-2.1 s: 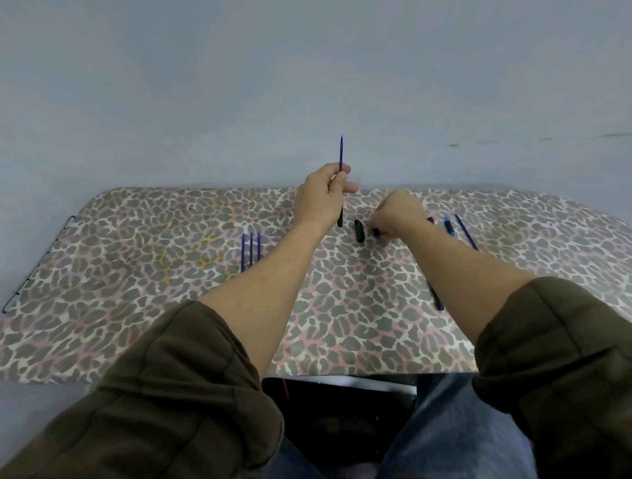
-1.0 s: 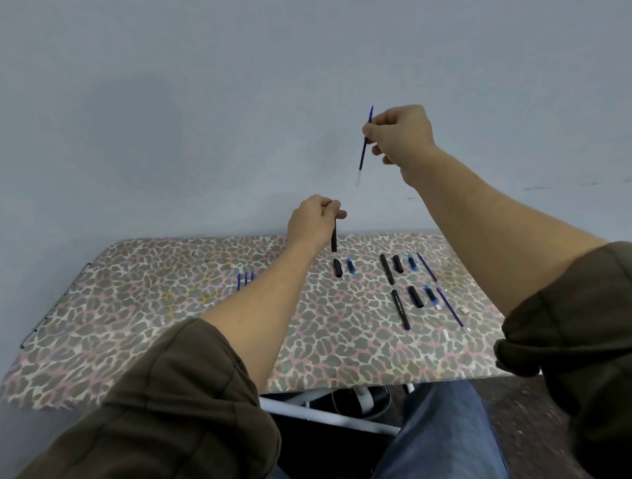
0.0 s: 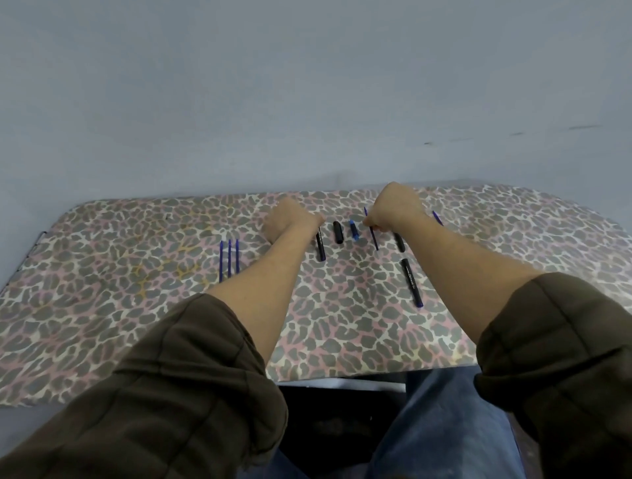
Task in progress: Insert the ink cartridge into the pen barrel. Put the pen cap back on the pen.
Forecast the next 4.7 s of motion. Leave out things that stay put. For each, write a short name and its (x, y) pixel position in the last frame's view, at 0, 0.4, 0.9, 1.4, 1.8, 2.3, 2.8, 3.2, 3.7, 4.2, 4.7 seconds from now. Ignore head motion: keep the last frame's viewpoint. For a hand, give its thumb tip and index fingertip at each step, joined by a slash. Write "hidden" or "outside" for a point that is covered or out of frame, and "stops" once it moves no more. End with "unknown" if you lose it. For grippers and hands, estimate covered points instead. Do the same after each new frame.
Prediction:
black pen barrel: (399, 241) (399, 241) (399, 241) (399, 241) (399, 241) (400, 236) (323, 158) (225, 173) (145, 185) (145, 193) (203, 194)
blue ink cartridge: (238, 258) (238, 258) (238, 258) (238, 258) (238, 258) (238, 258) (238, 258) (238, 258) (238, 258) (235, 269) (269, 175)
left hand: (324, 213)/(305, 222) (322, 221)/(306, 227) (318, 225)/(306, 228) (333, 214)/(310, 220) (350, 205)/(338, 219) (340, 200)/(335, 217) (308, 134)/(307, 165) (245, 146)/(245, 162) (172, 163)/(173, 168) (174, 172)/(174, 178) (233, 175)/(229, 180)
right hand: (373, 219)/(380, 219) (371, 223)/(377, 223) (369, 225)/(378, 225) (389, 207)/(395, 211) (416, 221)/(416, 220) (404, 236)/(406, 236) (328, 163)/(333, 169) (238, 171)/(254, 181) (241, 226)/(244, 232) (248, 251)/(240, 255) (270, 168)/(273, 160)

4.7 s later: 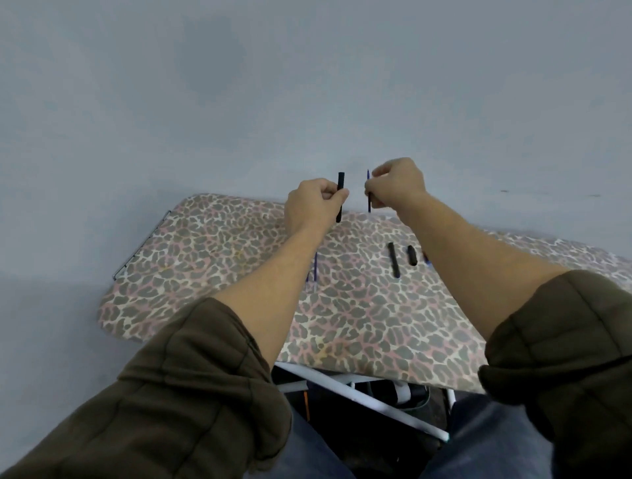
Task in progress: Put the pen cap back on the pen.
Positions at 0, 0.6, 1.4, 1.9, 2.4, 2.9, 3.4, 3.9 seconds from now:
black pen barrel: (340, 197) (403, 201) (418, 196) (432, 199) (470, 206) (467, 204) (465, 199) (469, 192)
blue ink cartridge: (369, 194) (423, 136) (410, 168) (422, 169) (456, 182) (453, 182) (444, 176) (453, 164)
blue-tipped pen grip: (498, 262) (498, 262) (498, 262) (498, 262) hidden hidden hidden (480, 115)
left hand: (345, 188)/(338, 192) (399, 195)/(392, 195) (413, 188)/(408, 192) (427, 191)/(419, 191) (458, 203)/(450, 202) (455, 202)/(447, 202) (451, 198)/(444, 175) (453, 190)/(449, 157)
right hand: (372, 188)/(373, 182) (436, 126)/(430, 122) (414, 166)/(412, 169) (475, 168)/(469, 177) (495, 255)/(498, 256) (505, 254)/(505, 255) (504, 238)/(512, 240) (476, 124)/(473, 122)

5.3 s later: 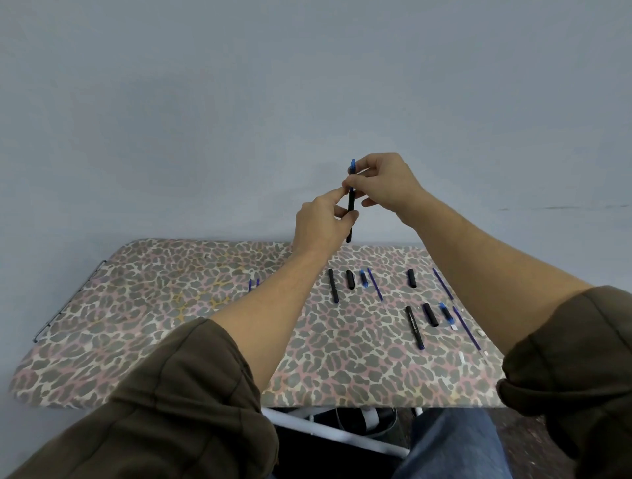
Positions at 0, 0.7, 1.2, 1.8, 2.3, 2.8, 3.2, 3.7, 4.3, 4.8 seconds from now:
black pen barrel: (350, 217) (339, 218) (336, 221) (337, 220) (338, 220) (335, 219) (345, 218) (365, 228) (362, 235) (354, 233)
blue-tipped pen grip: (353, 173) (340, 181) (339, 186) (339, 185) (340, 183) (336, 183) (349, 182) (367, 195) (367, 202) (362, 200)
black pen cap: (411, 278) (411, 278) (411, 278) (411, 278) (411, 278) (411, 278) (411, 278) (411, 278) (400, 223) (366, 166)
left hand: (355, 211)/(347, 188) (343, 213)/(337, 206) (342, 216)/(336, 210) (342, 215)/(336, 208) (343, 214)/(338, 208) (340, 213)/(336, 207) (349, 213)/(348, 208) (368, 224)/(360, 192) (365, 230)/(358, 202) (359, 228)/(353, 198)
right hand: (352, 182)/(349, 178) (339, 178)/(342, 182) (336, 186)/(344, 190) (335, 186)/(340, 190) (327, 182)/(340, 188) (334, 186)/(338, 194) (345, 187)/(350, 194) (417, 246)/(415, 254) (399, 228)/(404, 238) (366, 166)/(366, 165)

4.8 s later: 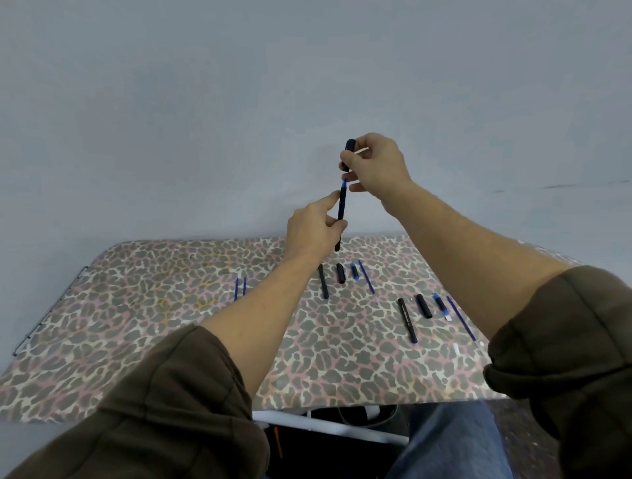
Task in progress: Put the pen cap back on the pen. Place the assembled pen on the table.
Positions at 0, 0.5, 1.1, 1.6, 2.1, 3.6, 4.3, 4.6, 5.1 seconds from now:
black pen barrel: (340, 226) (336, 218) (324, 208) (318, 205) (314, 207) (283, 258) (284, 262) stops
black pen cap: (348, 154) (340, 163) (323, 161) (317, 156) (313, 160) (284, 236) stops
left hand: (344, 220)/(337, 189) (340, 211)/(335, 184) (327, 199)/(331, 201) (314, 199)/(324, 197) (312, 201)/(320, 200) (254, 231)/(258, 223) (310, 241)/(317, 234) (340, 257)/(347, 261) (351, 267)/(358, 273)
right hand: (348, 154)/(348, 153) (341, 165)/(339, 161) (320, 193)/(329, 133) (322, 185)/(317, 136) (316, 187)/(312, 139) (287, 241)/(290, 243) (368, 230)/(366, 235) (401, 270)/(407, 274) (405, 308)/(409, 310)

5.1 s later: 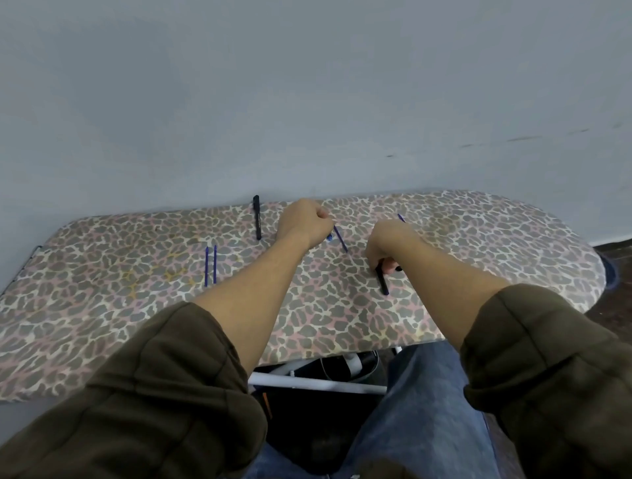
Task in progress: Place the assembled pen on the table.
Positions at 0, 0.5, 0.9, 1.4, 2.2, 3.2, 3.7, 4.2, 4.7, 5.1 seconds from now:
black pen barrel: (381, 277) (328, 176) (255, 176) (166, 195) (171, 202) (237, 188) (243, 180) (296, 178) (347, 185) (349, 187)
blue ink cartridge: (214, 266) (214, 266) (214, 266) (214, 266) (223, 261) (233, 109) (238, 137) (298, 147) (351, 153) (353, 157)
left hand: (322, 225)/(329, 231) (323, 185)/(318, 179) (265, 165)/(260, 169) (176, 189)/(174, 188) (181, 196)/(177, 190) (246, 186)/(241, 160) (252, 177)/(244, 147) (302, 175)/(293, 143) (349, 181)/(345, 151) (350, 185)/(346, 156)
right hand: (378, 262)/(381, 264) (328, 167)/(334, 172) (253, 165)/(261, 167) (214, 216)/(221, 225) (221, 242)/(227, 250) (249, 103)/(238, 97) (250, 142)/(246, 141) (349, 158)/(352, 168) (414, 232)/(415, 232) (416, 239)/(415, 236)

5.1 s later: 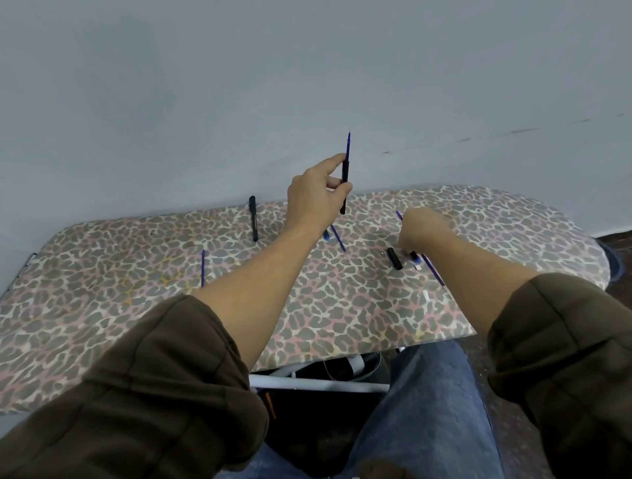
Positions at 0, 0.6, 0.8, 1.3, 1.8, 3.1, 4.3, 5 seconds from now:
black pen barrel: (345, 187) (317, 179) (304, 179) (300, 176) (292, 173) (269, 174) (268, 172) (286, 170)
blue ink cartridge: (348, 156) (317, 143) (304, 139) (298, 138) hidden hidden hidden hidden
blue-tipped pen grip: (414, 256) (324, 102) (310, 102) (302, 108) (290, 126) (263, 126) (262, 127) (276, 125)
left hand: (346, 184)/(341, 154) (318, 175)/(310, 137) (307, 175)/(301, 136) (301, 170)/(296, 131) (293, 166)/(287, 140) (272, 166)/(268, 157) (271, 165)/(267, 155) (291, 163)/(282, 146)
right hand: (415, 237)/(413, 234) (324, 84)/(324, 89) (309, 82)/(310, 87) (301, 87)/(302, 91) (289, 124)/(285, 121) (265, 127)/(270, 136) (254, 121)/(265, 127) (280, 113)/(295, 130)

